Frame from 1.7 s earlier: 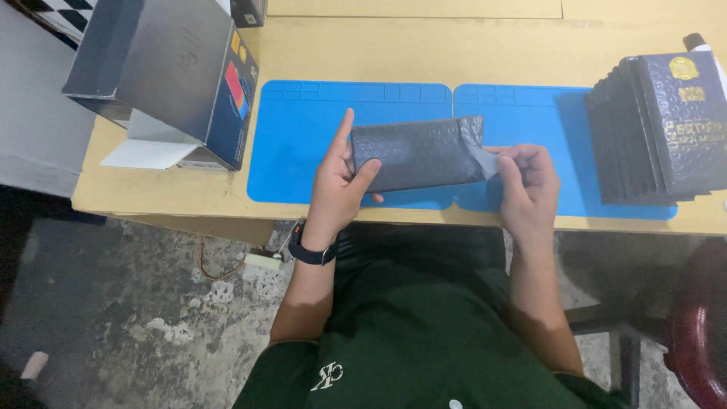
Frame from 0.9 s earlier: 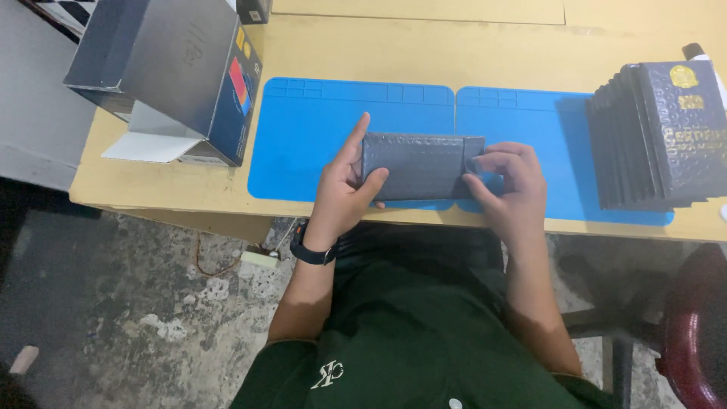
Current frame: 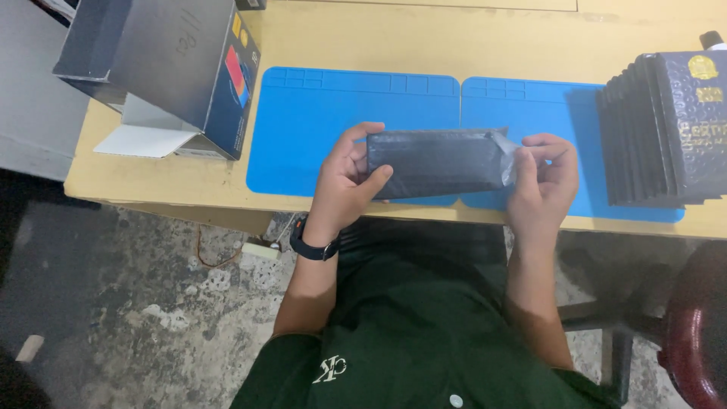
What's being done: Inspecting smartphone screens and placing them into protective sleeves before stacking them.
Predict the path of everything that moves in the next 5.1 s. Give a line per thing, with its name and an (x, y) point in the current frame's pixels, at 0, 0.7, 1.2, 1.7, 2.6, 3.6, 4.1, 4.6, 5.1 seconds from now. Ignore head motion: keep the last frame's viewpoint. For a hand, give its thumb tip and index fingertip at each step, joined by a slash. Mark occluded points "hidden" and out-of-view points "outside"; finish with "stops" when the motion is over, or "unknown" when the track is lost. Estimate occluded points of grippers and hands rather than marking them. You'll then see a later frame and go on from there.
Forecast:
dark bubble sleeve with gold print: (437, 162) (428, 148) (434, 155) (436, 159) (425, 153) (333, 134) (359, 162) (336, 129) (334, 130)
smartphone screen with orange flex cable: hidden hidden (519, 167) (516, 176) (539, 162) (542, 166) (535, 169) (522, 170) (474, 157)
left hand: (390, 166)/(383, 123) (373, 156)/(358, 117) (379, 163)/(366, 116) (414, 192)/(378, 109) (397, 173)/(372, 112) (315, 146)/(336, 131) (388, 231)/(372, 176) (354, 184)/(376, 146) (451, 207)/(466, 172)
right hand: (527, 147)/(528, 157) (590, 156)/(552, 153) (504, 162)/(505, 151) (489, 167)/(490, 162) (573, 172)/(576, 170) (600, 172)/(604, 185) (596, 172)/(597, 181) (590, 159)/(587, 172) (536, 111)/(527, 128)

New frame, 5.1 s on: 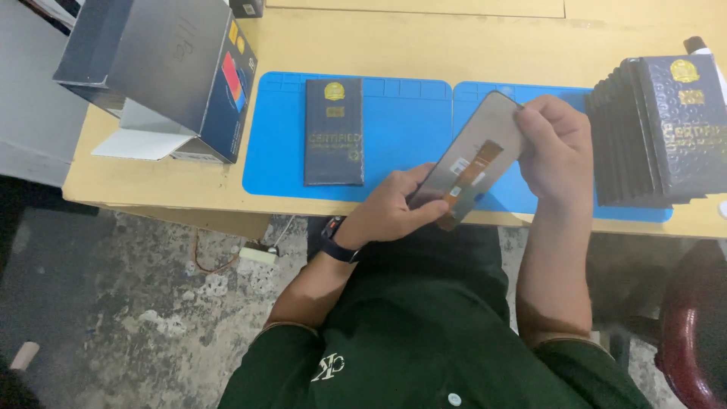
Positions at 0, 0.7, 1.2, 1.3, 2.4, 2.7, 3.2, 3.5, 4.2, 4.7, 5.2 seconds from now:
smartphone screen with orange flex cable: (469, 157) (427, 120) (444, 128) (442, 126) (377, 106) (377, 110) (379, 114) stops
left hand: (447, 205)/(461, 171) (419, 165)/(420, 128) (426, 174)/(429, 134) (426, 173)/(429, 134) (396, 182)/(365, 110) (388, 191)/(363, 109) (389, 195)/(368, 116) (389, 195)/(366, 114) (390, 198)/(370, 114) (386, 197)/(372, 116) (376, 191)/(372, 119)
right hand: (529, 112)/(521, 128) (454, 162)/(454, 150) (449, 162)/(454, 160) (449, 163)/(454, 161) (448, 225)/(447, 230) (438, 206)/(417, 191) (434, 216)/(406, 195) (435, 215)/(409, 186) (438, 218)/(411, 188) (437, 217)/(409, 192) (433, 218)/(405, 200)

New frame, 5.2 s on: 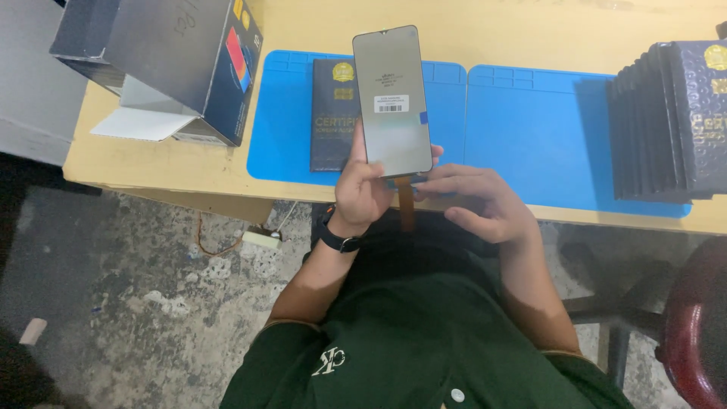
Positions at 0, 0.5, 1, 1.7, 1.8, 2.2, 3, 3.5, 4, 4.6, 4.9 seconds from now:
smartphone screen with orange flex cable: (392, 102) (394, 102) (389, 101) (386, 100) (388, 99) (409, 102) (436, 116) stops
left hand: (385, 180)/(384, 104) (385, 173)/(383, 104) (383, 168)/(380, 100) (387, 164)/(378, 96) (389, 162)/(379, 95) (406, 171)/(397, 102) (435, 184)/(421, 109) (432, 187)/(422, 112) (430, 187)/(422, 113) (431, 188)/(425, 114) (427, 183)/(422, 111)
right hand: (444, 210)/(416, 190) (439, 212)/(411, 190) (435, 217)/(405, 197) (435, 272)/(423, 247) (436, 271)/(425, 248) (453, 198)/(456, 158) (448, 184)/(456, 156) (450, 180)/(455, 157) (454, 197)/(454, 172) (459, 195)/(456, 170) (458, 182)/(467, 138)

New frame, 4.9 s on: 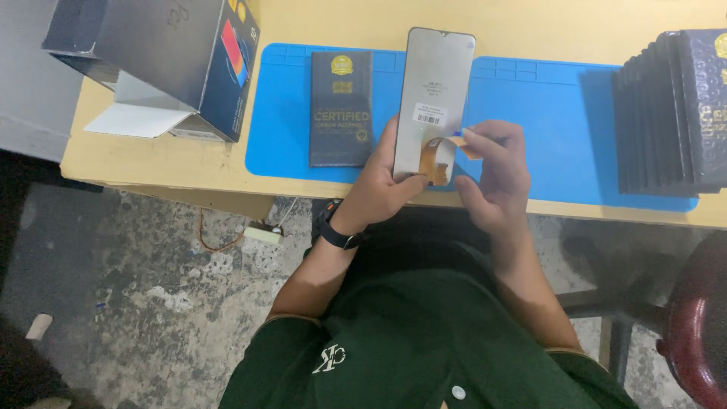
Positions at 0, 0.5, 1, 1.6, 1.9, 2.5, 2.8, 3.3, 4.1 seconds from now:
smartphone screen with orange flex cable: (433, 107) (434, 104) (431, 103) (415, 99) (415, 100) (416, 102) (414, 101) stops
left hand: (425, 176)/(419, 102) (423, 180)/(414, 107) (427, 171)/(422, 107) (424, 157)/(412, 104) (426, 158)/(412, 101) (422, 158)/(405, 96) (421, 158)/(402, 95) (424, 162)/(399, 100) (429, 162)/(405, 98)
right hand: (456, 175)/(465, 130) (443, 168)/(484, 95) (445, 165)/(469, 99) (407, 181)/(449, 98) (415, 179)/(452, 100) (432, 175)/(453, 107) (438, 173)/(453, 109) (412, 186)/(447, 103) (440, 173)/(455, 137)

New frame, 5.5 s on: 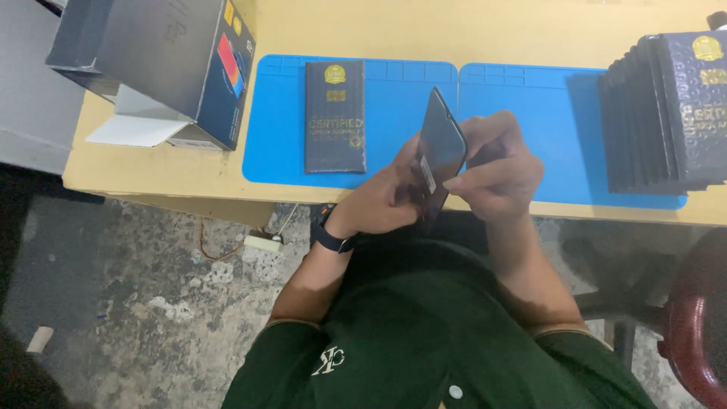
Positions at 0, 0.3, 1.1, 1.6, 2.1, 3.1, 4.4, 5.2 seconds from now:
smartphone screen with orange flex cable: (440, 153) (437, 160) (447, 126) (446, 129) (462, 142) (454, 153) (440, 157) (435, 136)
left hand: (423, 208)/(426, 123) (419, 215)/(431, 128) (430, 176)/(418, 110) (457, 205)/(437, 120) (460, 211)/(489, 193) (468, 226)/(474, 223) (437, 172)/(419, 111) (442, 217)/(420, 113)
right hand: (440, 187)/(444, 190) (453, 189)/(454, 183) (498, 110)/(508, 62) (453, 133)/(470, 85) (465, 140)/(442, 119) (454, 162)/(441, 104) (444, 168)/(460, 108) (442, 149)/(467, 96)

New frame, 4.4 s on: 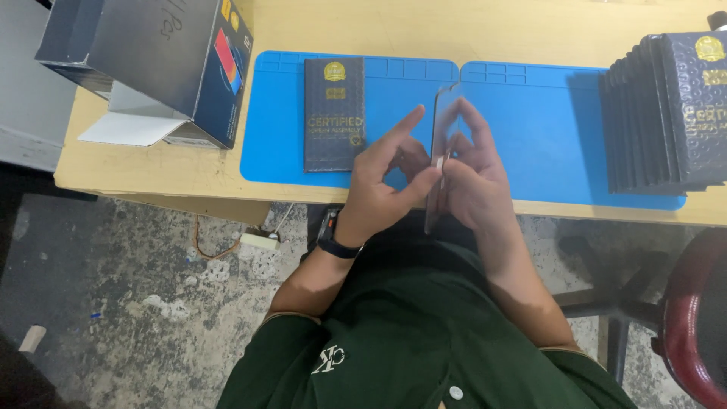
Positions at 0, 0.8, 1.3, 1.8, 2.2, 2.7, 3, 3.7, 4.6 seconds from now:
smartphone screen with orange flex cable: (442, 157) (437, 136) (412, 129) (423, 138) (425, 141) (425, 132) (411, 125) (407, 121) (423, 129)
left hand: (440, 173)/(423, 111) (444, 217)/(422, 112) (435, 216)/(391, 111) (430, 213)/(413, 123) (426, 206)/(422, 126) (421, 182)/(422, 126) (421, 189)/(409, 121) (415, 187)/(399, 118) (421, 190)/(417, 122)
right hand: (445, 168)/(462, 107) (444, 148)/(469, 95) (439, 153)/(445, 136) (433, 155)/(444, 154) (433, 174)/(441, 171) (424, 187)/(432, 196) (435, 161)/(449, 160) (423, 149)/(421, 124) (439, 148)/(441, 131)

